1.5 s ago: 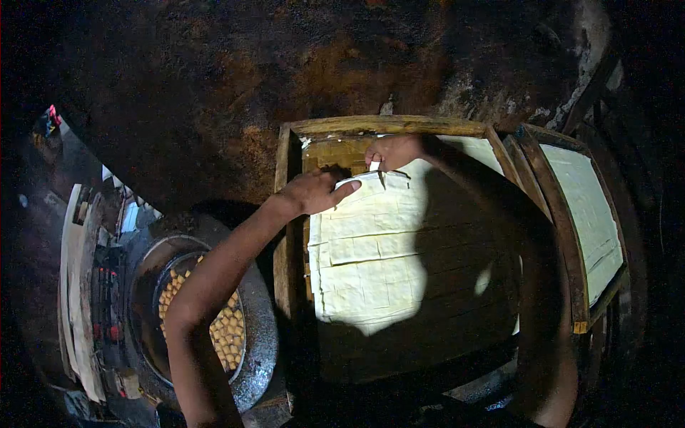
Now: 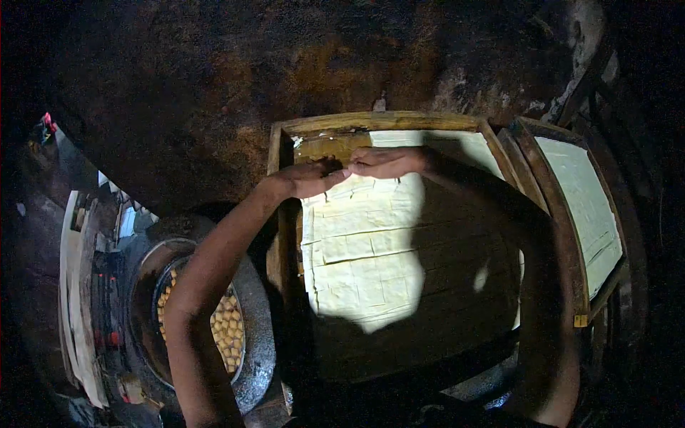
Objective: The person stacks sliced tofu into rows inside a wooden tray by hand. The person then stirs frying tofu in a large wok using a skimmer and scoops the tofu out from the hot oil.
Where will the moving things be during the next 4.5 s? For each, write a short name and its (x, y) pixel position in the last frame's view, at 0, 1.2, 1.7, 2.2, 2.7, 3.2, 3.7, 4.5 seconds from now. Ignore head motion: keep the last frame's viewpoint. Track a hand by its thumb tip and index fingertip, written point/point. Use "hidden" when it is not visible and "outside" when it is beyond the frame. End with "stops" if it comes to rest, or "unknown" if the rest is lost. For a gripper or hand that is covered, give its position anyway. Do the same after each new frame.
stack of white tofu slices: (355, 184) (353, 192) (350, 203) (351, 206) (343, 174) (336, 144) (338, 158) (337, 157)
left hand: (349, 173)/(334, 165) (354, 188)/(334, 171) (355, 213)/(332, 184) (354, 225)/(338, 183) (341, 172)/(327, 160) (336, 163)/(328, 131) (339, 182)/(324, 143) (321, 183)/(309, 142)
right hand: (349, 172)/(353, 174) (344, 171)/(342, 174) (356, 191)/(357, 176) (368, 232)/(355, 176) (357, 168)/(357, 164) (349, 159)/(343, 128) (350, 184)/(338, 136) (361, 181)/(347, 130)

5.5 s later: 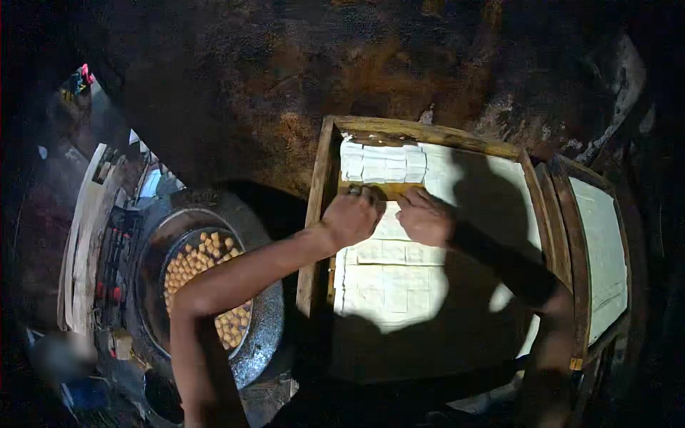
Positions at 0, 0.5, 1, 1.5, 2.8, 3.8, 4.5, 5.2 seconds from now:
stack of white tofu slices: (385, 221) (386, 219) (389, 224) (389, 244) (390, 251) (397, 263) (395, 267) (385, 296)
left hand: (379, 211)/(375, 196) (376, 210)/(373, 200) (389, 227)/(380, 205) (386, 241)/(370, 227) (400, 236)/(383, 210) (406, 264)/(368, 233) (397, 271)/(377, 249) (398, 303)/(369, 276)
right hand: (402, 218)/(403, 208) (403, 217)/(398, 203) (395, 229)/(397, 205) (398, 240)/(397, 218) (396, 253)/(402, 238) (397, 279)/(394, 242) (399, 284)/(402, 257) (394, 316)/(397, 274)

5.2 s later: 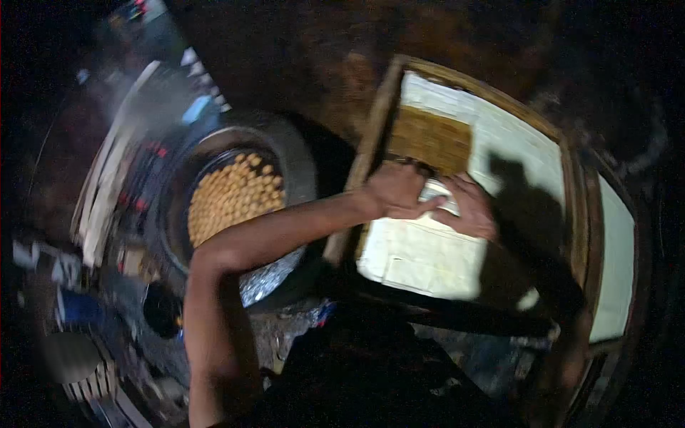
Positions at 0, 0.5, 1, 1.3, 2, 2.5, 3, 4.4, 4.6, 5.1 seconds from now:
stack of white tofu slices: (428, 197) (432, 187) (429, 205) (431, 201) (432, 192) (437, 128) (438, 132) (425, 121) (425, 125) (435, 131)
left hand: (440, 201)/(416, 179) (441, 203)/(419, 173) (433, 228)/(427, 180) (427, 221)/(424, 178) (427, 206)/(424, 170) (432, 145)/(430, 110) (448, 151)/(446, 114) (403, 137)/(404, 104) (409, 136)/(414, 102) (406, 195)/(405, 178)
right hand: (433, 218)/(441, 180) (439, 220)/(435, 172) (433, 227)/(448, 182) (438, 225)/(446, 181) (444, 219)/(438, 179) (440, 149)/(444, 108) (462, 160)/(459, 117) (426, 136)/(428, 104) (418, 146)/(424, 105) (444, 205)/(441, 182)

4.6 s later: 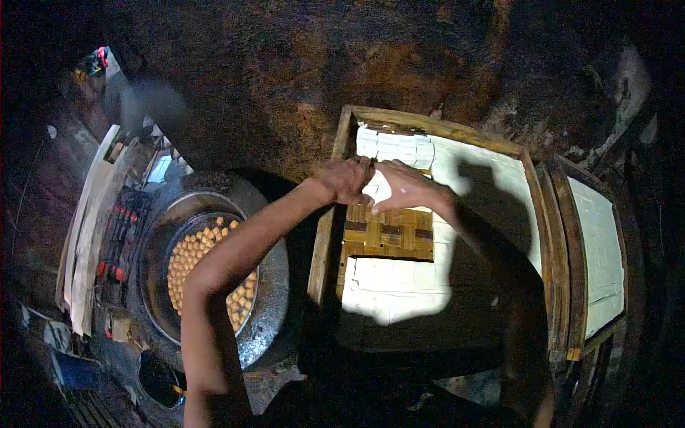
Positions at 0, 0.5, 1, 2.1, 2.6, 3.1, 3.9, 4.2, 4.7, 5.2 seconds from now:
stack of white tofu slices: hidden (393, 272) (395, 276) (394, 273) (390, 297) (389, 297) (389, 302) (390, 302) (392, 323) (394, 327)
left hand: (368, 202)/(368, 163) (372, 269)/(369, 250) (381, 276)/(380, 260) (374, 267)/(378, 257) (365, 304)/(374, 287) (370, 303)/(372, 283) (374, 308)/(380, 276) (372, 311)/(372, 281) (396, 332)/(385, 306) (398, 326)/(381, 305)
right hand: (379, 211)/(380, 164) (412, 268)/(406, 246) (416, 280)/(408, 266) (414, 282)/(412, 261) (414, 308)/(406, 285) (409, 309)/(411, 290) (407, 313)/(406, 293) (408, 317)/(407, 299) (398, 334)/(406, 305) (399, 336)/(409, 309)

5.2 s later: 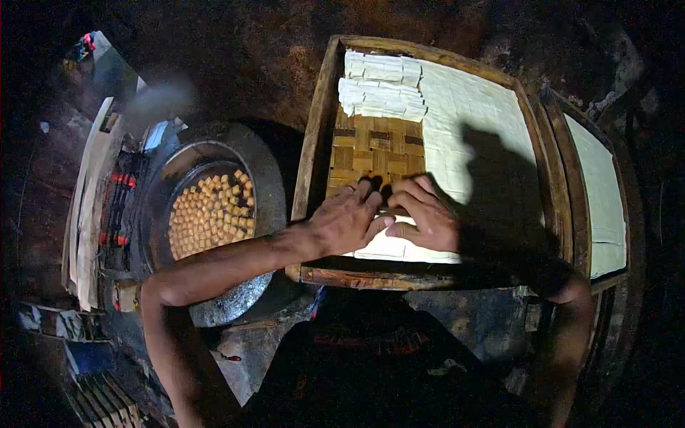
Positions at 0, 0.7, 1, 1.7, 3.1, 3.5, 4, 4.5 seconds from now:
stack of white tofu slices: (385, 223) (385, 223) (383, 223) (382, 230) (386, 186) (384, 181) (375, 183) (374, 182)
left hand: (389, 220)/(371, 202) (390, 225)/(366, 195) (390, 232)/(362, 206) (381, 247)/(365, 211) (384, 206)/(382, 161) (402, 200)/(394, 167) (344, 197)/(340, 154) (347, 197)/(345, 162)
right hand: (391, 230)/(400, 203) (388, 245)/(398, 213) (386, 247)/(391, 204) (388, 255)/(396, 216) (413, 212)/(406, 160) (414, 206)/(412, 171) (359, 206)/(363, 154) (359, 209)/(362, 150)

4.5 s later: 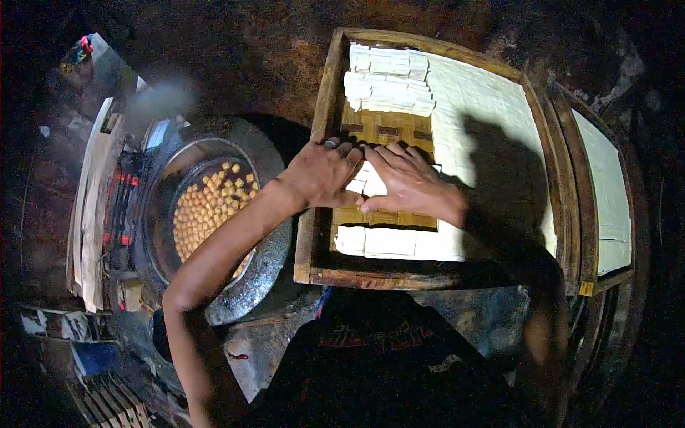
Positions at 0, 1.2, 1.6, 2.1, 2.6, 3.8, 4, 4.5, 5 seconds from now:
stack of white tofu slices: (383, 179) (387, 180) (391, 180) (391, 180) (391, 180) (391, 180) (391, 180) (398, 181) (388, 178)
strip of white tofu slices: (386, 243) (386, 243) (388, 242) (389, 244) (391, 247) (394, 206) stops
left hand: (357, 195)/(353, 159) (390, 208)/(401, 198) (354, 238)/(368, 224) (364, 247)/(384, 218) (373, 258)/(376, 233) (389, 213)/(386, 180) (402, 212)/(408, 171) (402, 207)/(400, 162) (408, 217)/(421, 193)
right hand: (369, 208)/(371, 147) (417, 207)/(418, 167) (419, 255)/(412, 224) (412, 257)/(405, 229) (414, 256)/(404, 229) (426, 222)/(420, 170) (434, 225)/(429, 157) (449, 223)/(423, 152) (436, 217)/(433, 201)

